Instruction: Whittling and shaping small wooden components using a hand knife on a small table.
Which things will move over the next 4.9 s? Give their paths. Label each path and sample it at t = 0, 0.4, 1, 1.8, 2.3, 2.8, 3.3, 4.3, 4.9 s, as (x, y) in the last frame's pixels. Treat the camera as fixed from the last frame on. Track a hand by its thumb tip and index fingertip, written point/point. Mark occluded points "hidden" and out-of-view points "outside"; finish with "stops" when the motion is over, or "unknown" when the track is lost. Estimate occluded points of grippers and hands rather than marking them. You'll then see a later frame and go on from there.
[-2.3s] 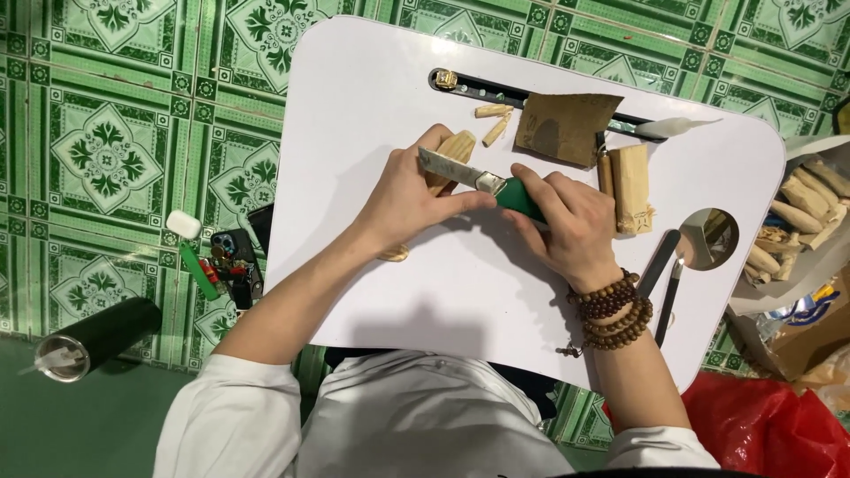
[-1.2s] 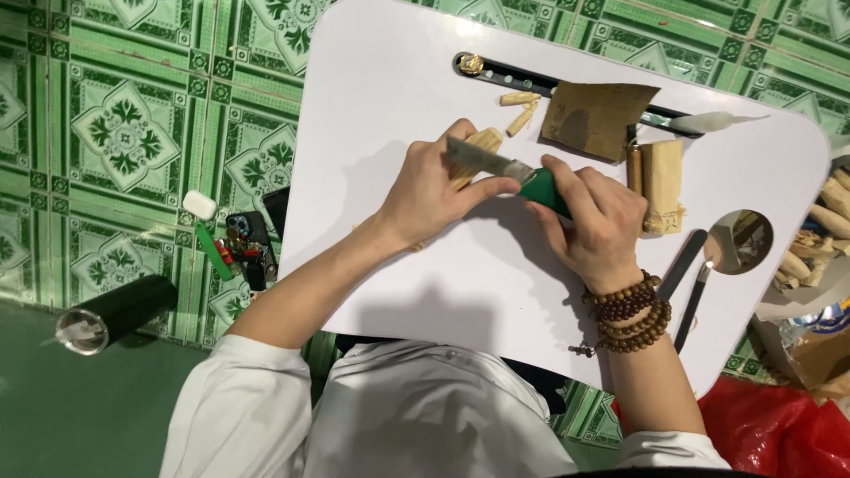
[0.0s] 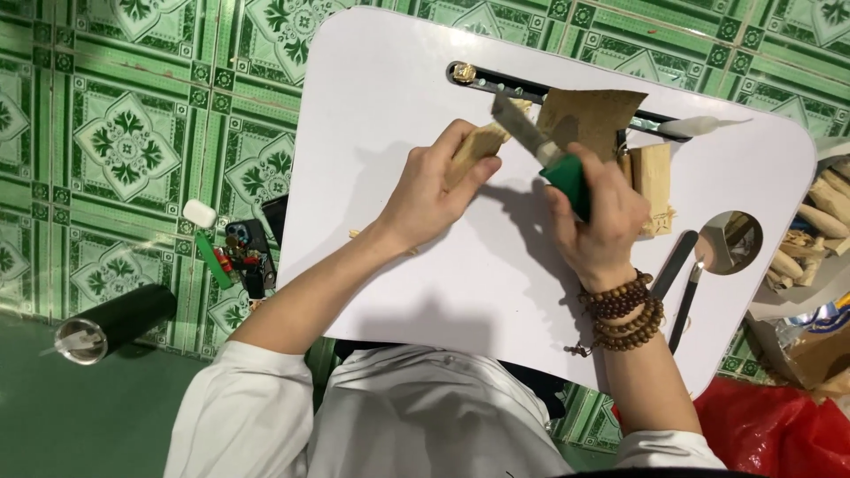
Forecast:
green-handled knife: (549, 155) (504, 170) (507, 167) (502, 165) (507, 164) (511, 157) (514, 161) (550, 141) (500, 180)
left hand: (500, 165)/(484, 159) (508, 165)/(510, 143) (496, 173)/(493, 156) (508, 166)/(501, 141) (505, 165)/(478, 156) (504, 165)/(489, 127) (510, 164)/(492, 118) (463, 120)/(503, 120) (485, 187)/(500, 107)
right hand: (549, 189)/(572, 149) (514, 199)/(531, 161) (513, 195)/(532, 157) (511, 197)/(524, 159) (511, 192)/(528, 157) (521, 190)/(536, 156) (524, 191)/(533, 156) (550, 180)/(563, 149) (513, 205)/(522, 169)

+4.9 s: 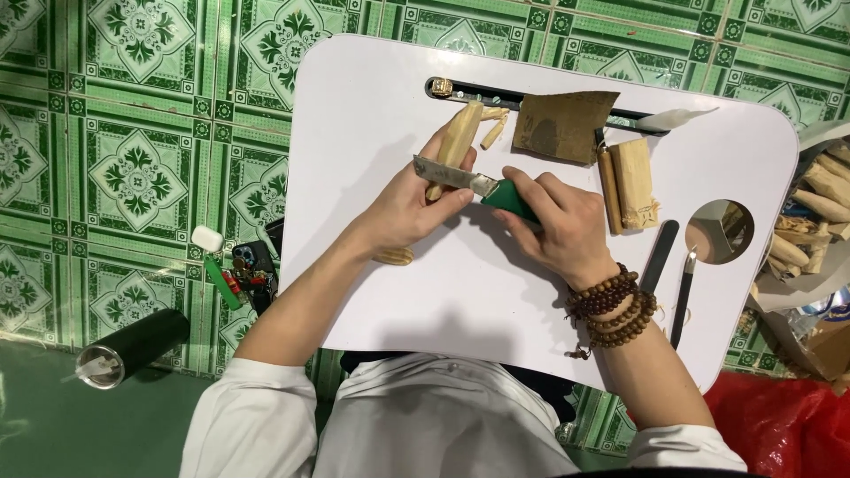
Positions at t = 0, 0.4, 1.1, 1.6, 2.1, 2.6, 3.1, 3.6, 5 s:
green-handled knife: (482, 186) (487, 180) (539, 149) (559, 141) (479, 191) (486, 180) (550, 145) (472, 198) (512, 158)
pale oblong wood block: (454, 149) (456, 149) (457, 152) (493, 176) (449, 141) (450, 152) (466, 155) (451, 147) (464, 169)
left hand: (466, 193)/(474, 116) (473, 178)/(481, 118) (449, 147)/(475, 116) (489, 207)/(490, 158) (473, 184)/(465, 143) (475, 183)/(464, 153) (459, 159)/(467, 165) (432, 137)/(458, 172) (447, 149)/(464, 182)
right hand: (497, 209)/(503, 173) (501, 200)/(511, 163) (524, 185)/(541, 152) (533, 174)/(539, 167) (495, 210)/(498, 170) (502, 201)/(513, 159) (545, 181)/(569, 133) (492, 219)/(496, 175) (525, 187)/(541, 142)

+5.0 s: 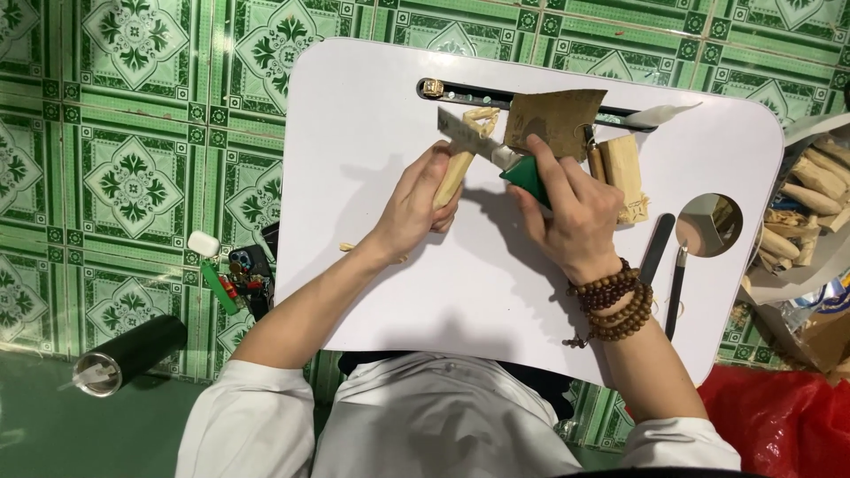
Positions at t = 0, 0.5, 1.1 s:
green-handled knife: (503, 157) (499, 168) (486, 175)
right hand: (517, 185)/(531, 141) (509, 199)/(520, 154) (501, 202)/(508, 156)

